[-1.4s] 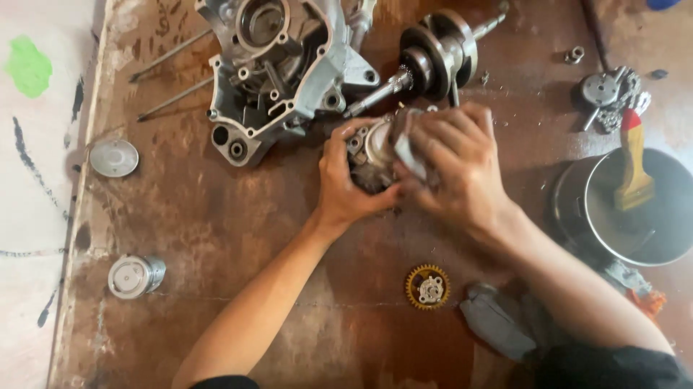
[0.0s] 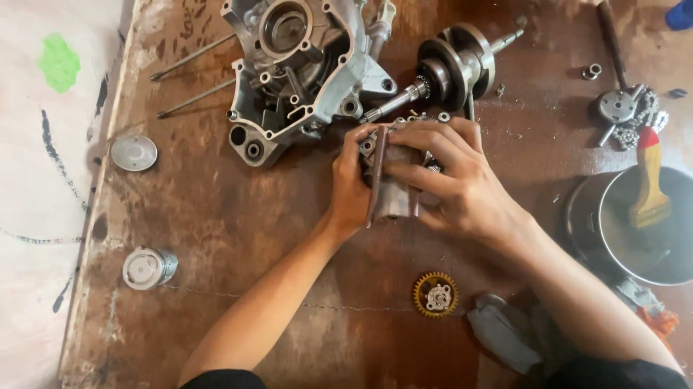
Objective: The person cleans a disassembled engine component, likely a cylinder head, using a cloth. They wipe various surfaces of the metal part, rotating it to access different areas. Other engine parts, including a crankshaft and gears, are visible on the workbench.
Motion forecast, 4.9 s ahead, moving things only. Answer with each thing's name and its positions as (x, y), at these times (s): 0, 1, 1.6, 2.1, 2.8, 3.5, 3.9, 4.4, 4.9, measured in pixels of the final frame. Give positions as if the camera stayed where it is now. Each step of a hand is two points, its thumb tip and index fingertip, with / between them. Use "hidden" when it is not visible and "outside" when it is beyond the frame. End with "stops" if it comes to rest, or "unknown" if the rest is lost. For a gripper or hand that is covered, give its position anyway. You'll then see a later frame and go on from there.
metal carburetor with round cap: (392, 160) (396, 161) (398, 158) (386, 151) (382, 151) (377, 153) (382, 151) stops
brown sandpaper sheet: (388, 182) (451, 128) (455, 116) (439, 168) (427, 171) (422, 154) (432, 165) (443, 141) (452, 122)
left hand: (416, 188)/(378, 121) (422, 187)/(380, 121) (423, 186)/(381, 122) (406, 173)/(365, 118) (403, 169)/(370, 118) (399, 167)/(373, 123) stops
right hand: (419, 189)/(393, 151) (451, 147)/(454, 126) (455, 136)/(476, 94) (444, 178)/(438, 151) (420, 178)/(420, 133) (420, 170)/(404, 121) (425, 163)/(418, 116) (443, 152)/(420, 111) (455, 141)/(433, 105)

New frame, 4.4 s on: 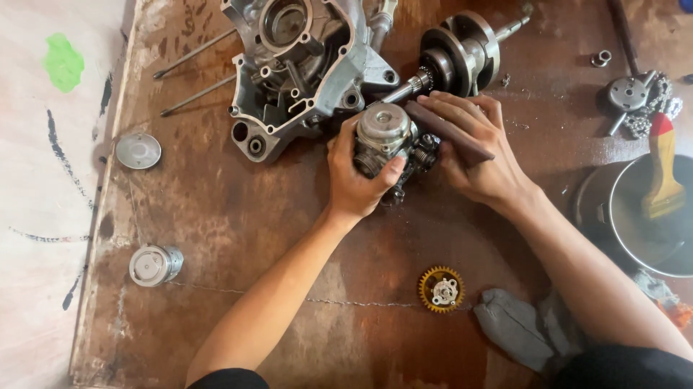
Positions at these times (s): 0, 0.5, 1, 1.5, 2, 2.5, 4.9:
metal carburetor with round cap: (389, 143) (389, 143) (389, 145) (391, 141) (403, 150) (425, 170) (449, 145)
brown sandpaper sheet: (448, 132) (458, 112) (447, 128) (439, 126) (448, 133) (461, 142) hidden
left hand: (401, 157)/(379, 114) (401, 158)/(378, 115) (403, 160)/(375, 114) (408, 162)/(379, 116) (417, 175)/(385, 122) (439, 211)/(412, 137) (445, 195)/(443, 141)
right hand: (449, 143)/(424, 101) (462, 132)/(438, 95) (448, 133)/(428, 95) (440, 137)/(418, 99) (440, 136)/(420, 101) (457, 146)/(430, 114) outside

